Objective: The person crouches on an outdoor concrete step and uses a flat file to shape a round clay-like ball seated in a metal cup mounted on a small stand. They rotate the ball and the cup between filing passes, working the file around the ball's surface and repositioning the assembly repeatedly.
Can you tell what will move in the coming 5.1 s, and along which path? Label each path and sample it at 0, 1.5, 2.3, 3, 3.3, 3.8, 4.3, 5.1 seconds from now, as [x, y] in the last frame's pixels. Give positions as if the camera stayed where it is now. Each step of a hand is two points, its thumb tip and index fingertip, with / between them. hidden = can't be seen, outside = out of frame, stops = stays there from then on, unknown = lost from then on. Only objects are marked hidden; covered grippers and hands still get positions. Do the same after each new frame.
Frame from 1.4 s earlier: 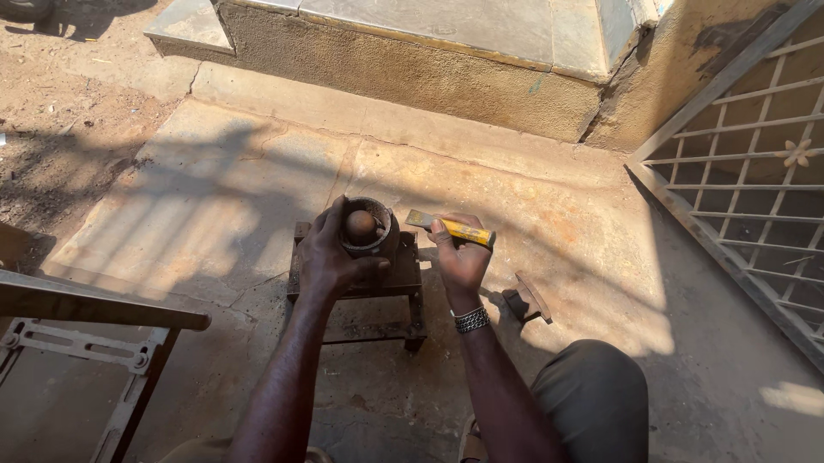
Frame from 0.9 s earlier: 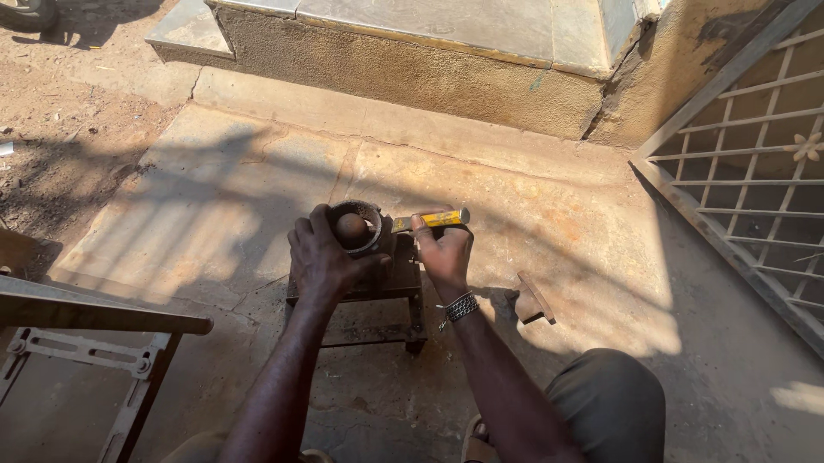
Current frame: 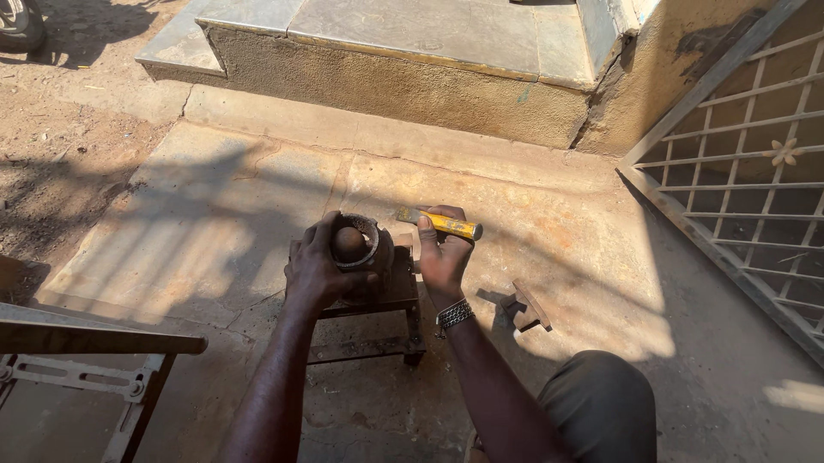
yellow flat chisel: [438, 223] [439, 225] [425, 235] [445, 233] [435, 237] [412, 242] [413, 248] [414, 256]
left hand: [374, 285]/[335, 216] [369, 285]/[334, 212] [372, 284]/[335, 213] [373, 282]/[335, 208] [373, 280]/[333, 209] [369, 278]/[331, 205] [371, 275]/[329, 205] [370, 275]/[320, 206]
right hand: [425, 213]/[432, 207] [423, 219]/[430, 212] [409, 227]/[414, 221] [425, 225]/[431, 219] [417, 228]/[425, 221] [400, 239]/[398, 237] [404, 241]/[398, 241] [413, 243]/[402, 246]

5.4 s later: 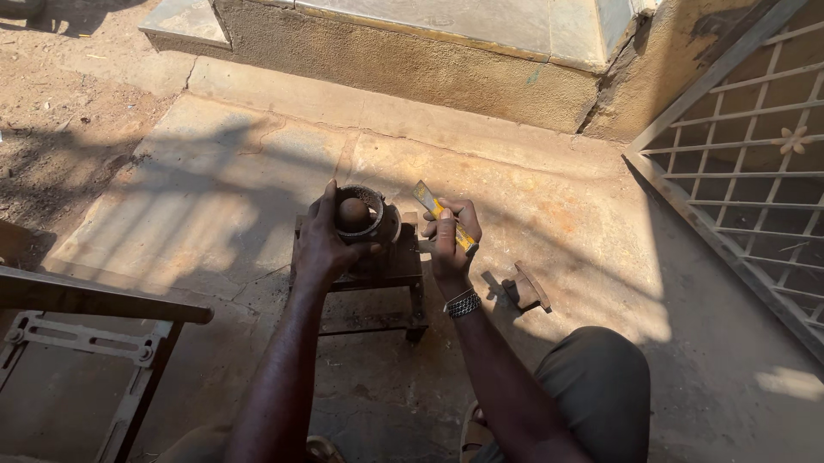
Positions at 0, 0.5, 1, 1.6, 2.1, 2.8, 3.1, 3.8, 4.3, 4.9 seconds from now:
yellow flat chisel: [445, 217] [450, 217] [448, 215] [441, 223] [443, 222] [435, 220] [436, 220] [425, 224] [416, 220] [435, 223]
left hand: [378, 253]/[327, 183] [381, 250]/[334, 182] [383, 245]/[330, 183] [373, 245]/[331, 178] [372, 245]/[328, 184] [376, 240]/[327, 185] [374, 240]/[326, 188] [366, 242]/[326, 186] stops
right hand: [439, 208]/[429, 207] [446, 205]/[436, 211] [445, 202]/[438, 213] [429, 207]/[429, 221] [433, 209]/[429, 220] [434, 207]/[428, 217] [428, 211]/[423, 220] [422, 211]/[421, 224] [420, 209]/[421, 219] [428, 210]/[426, 222]

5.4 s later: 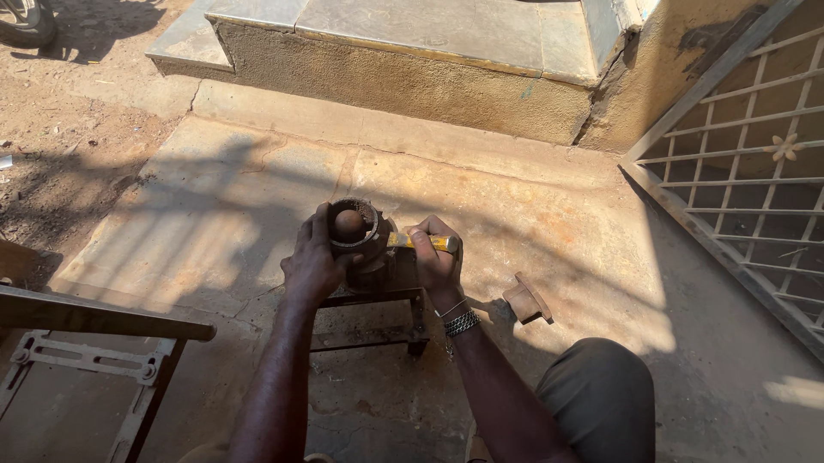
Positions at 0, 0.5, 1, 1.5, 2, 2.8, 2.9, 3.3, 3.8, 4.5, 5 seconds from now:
yellow flat chisel: [422, 242] [419, 240] [420, 239] [419, 234] [418, 239] [417, 245] [416, 245] [422, 240] [435, 230] [420, 227] [415, 228]
left hand: [361, 258]/[322, 203] [361, 260]/[323, 205] [362, 256]/[326, 201] [363, 257]/[326, 201] [362, 258]/[325, 202] [362, 255]/[325, 201] [373, 259]/[327, 203] [375, 255]/[333, 201] [372, 257]/[335, 202] [371, 256]/[343, 208] [371, 258]/[343, 208]
right hand: [417, 231]/[417, 244] [417, 231]/[419, 243] [424, 229]/[423, 239] [420, 220]/[422, 233] [417, 221]/[418, 233] [404, 236]/[406, 240] [406, 236]/[406, 240] [421, 227]/[414, 236] [428, 219]/[422, 224] [418, 215]/[413, 227] [416, 214]/[410, 219]

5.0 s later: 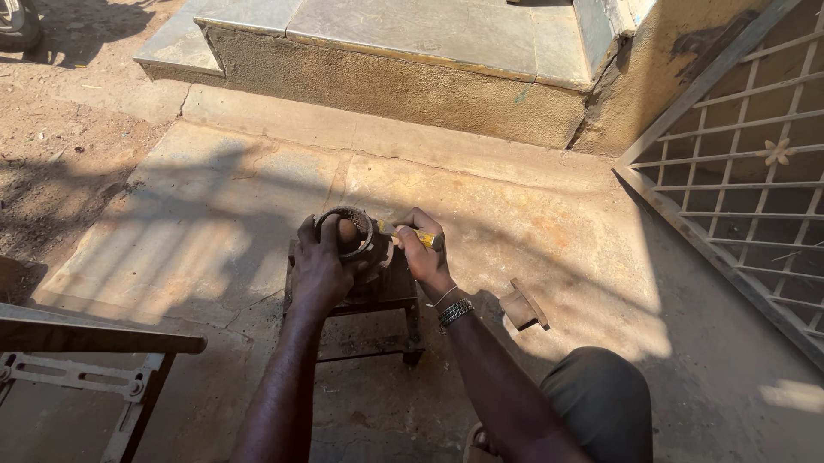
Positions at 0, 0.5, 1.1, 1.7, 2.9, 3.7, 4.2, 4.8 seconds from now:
yellow flat chisel: [409, 235] [412, 243] [423, 248] [438, 251] [417, 253] [413, 253] [407, 251] [418, 250]
left hand: [365, 267]/[336, 216] [364, 266]/[336, 217] [365, 266]/[338, 215] [368, 266]/[338, 215] [375, 268]/[349, 215] [373, 283]/[343, 215] stops
right hand: [411, 222]/[404, 227] [417, 231]/[412, 236] [420, 238]/[413, 244] [429, 241]/[424, 248] [417, 240]/[408, 247] [410, 242]/[406, 247] [406, 241]/[403, 248] [419, 239]/[412, 244]

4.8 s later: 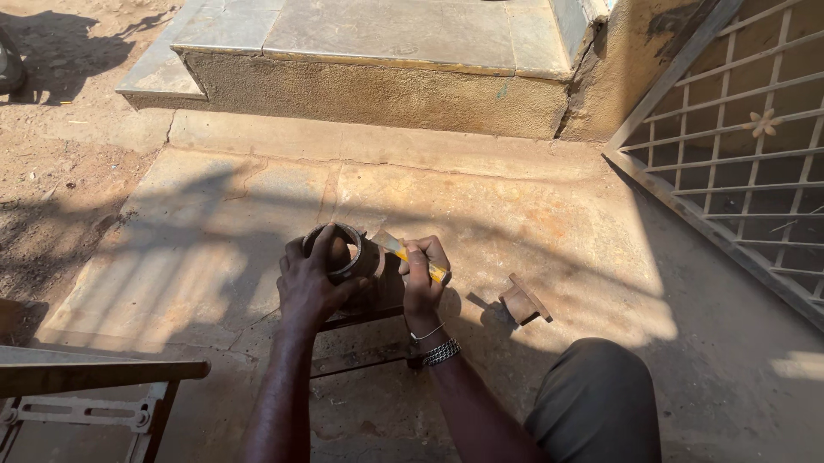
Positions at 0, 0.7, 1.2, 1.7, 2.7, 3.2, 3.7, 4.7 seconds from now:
yellow flat chisel: [409, 256] [392, 262] [396, 258] [406, 261] [403, 255] [399, 245] [402, 243] [420, 249]
right hand: [409, 245]/[404, 251] [397, 248]/[392, 253] [389, 250]/[387, 252] [401, 253]/[394, 253] [403, 245]/[397, 252] [393, 235]/[398, 248] [400, 227]/[402, 239] [403, 235]/[404, 243]

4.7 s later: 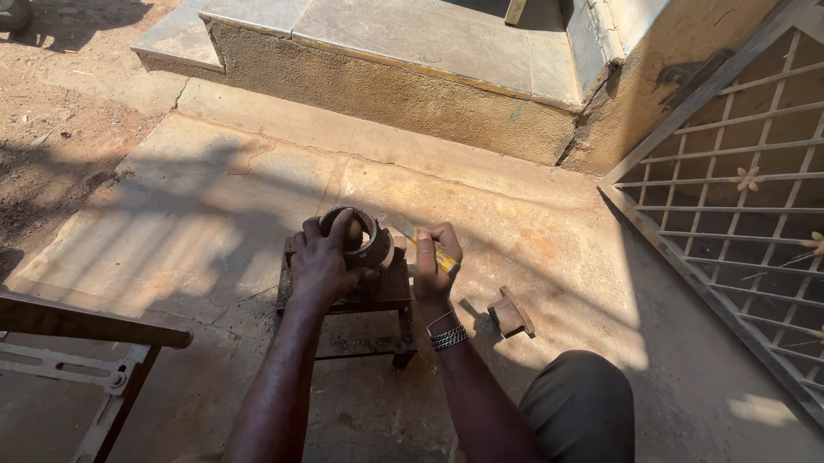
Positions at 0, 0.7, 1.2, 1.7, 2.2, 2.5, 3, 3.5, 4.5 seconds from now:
yellow flat chisel: [427, 248] [429, 245] [420, 247] [418, 248] [411, 249] [419, 245] [411, 253] [410, 253] [431, 253]

